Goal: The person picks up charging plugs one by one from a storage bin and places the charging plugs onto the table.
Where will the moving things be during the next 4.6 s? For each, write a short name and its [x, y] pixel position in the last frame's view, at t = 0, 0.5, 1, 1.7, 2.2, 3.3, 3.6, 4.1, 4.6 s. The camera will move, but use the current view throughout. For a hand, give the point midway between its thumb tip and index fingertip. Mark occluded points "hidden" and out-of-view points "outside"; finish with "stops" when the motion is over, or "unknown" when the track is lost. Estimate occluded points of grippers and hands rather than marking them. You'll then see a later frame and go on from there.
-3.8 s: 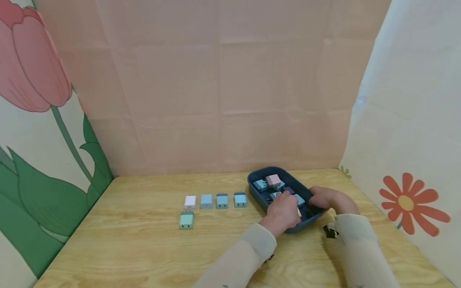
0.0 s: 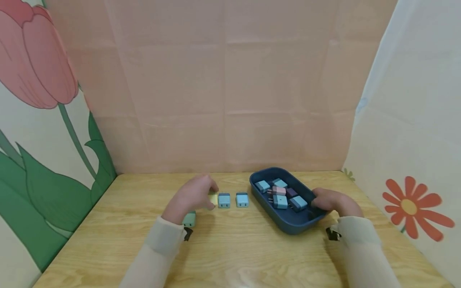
yellow charging plug: [213, 199] [209, 210] [208, 215] [207, 218] stops
left hand: [228, 200] [224, 211] [223, 215] [223, 216] [223, 217] [224, 217] [224, 216] [226, 213] [226, 210]

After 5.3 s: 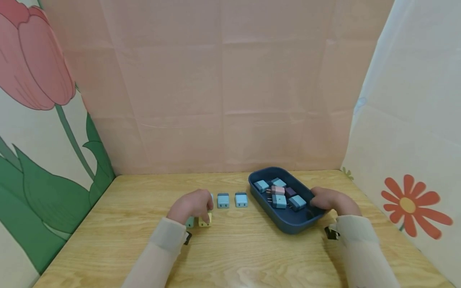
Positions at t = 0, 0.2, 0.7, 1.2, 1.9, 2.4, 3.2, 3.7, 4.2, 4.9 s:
left hand: [224, 216] [224, 216] [226, 214] [230, 211] [253, 209] [305, 204] [302, 207] stops

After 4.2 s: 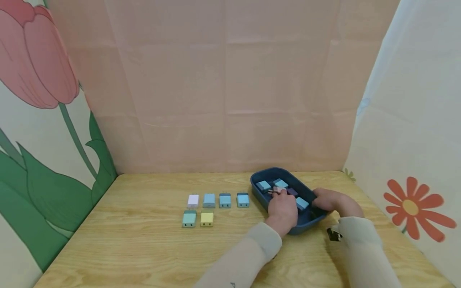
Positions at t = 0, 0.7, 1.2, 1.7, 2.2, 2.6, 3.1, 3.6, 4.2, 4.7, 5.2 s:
light blue charging plug: hidden hidden hidden hidden hidden hidden hidden [288, 199] [269, 202] [253, 203] [243, 206]
left hand: [304, 210] [302, 207] [302, 208] [304, 208] [306, 205] [306, 202] [308, 203] [300, 196] [281, 200] [266, 203] [257, 206]

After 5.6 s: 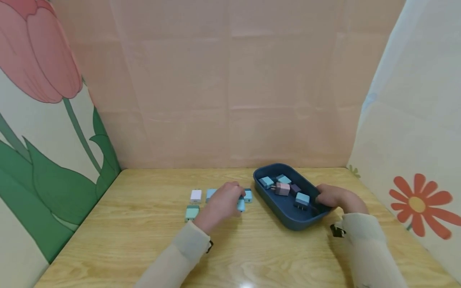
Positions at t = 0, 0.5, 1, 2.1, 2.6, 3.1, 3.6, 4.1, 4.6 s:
light blue charging plug: [241, 206] [235, 207] [232, 211] [232, 212] [232, 212] [231, 213] [231, 213] [230, 214] [227, 212]
left hand: [254, 205] [249, 206] [246, 209] [245, 213] [247, 211] [246, 211] [246, 212] [246, 210] [244, 201]

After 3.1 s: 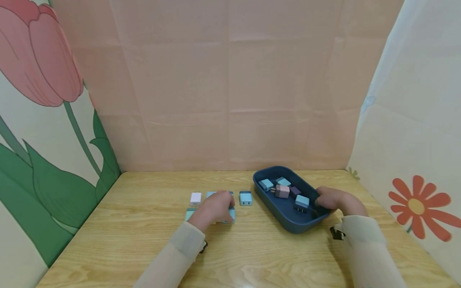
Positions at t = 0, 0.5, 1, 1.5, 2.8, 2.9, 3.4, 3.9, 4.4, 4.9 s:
left hand: [246, 214] [246, 214] [246, 212] [244, 203] [282, 204] [291, 204] [322, 210] [323, 208] [321, 212] [316, 214]

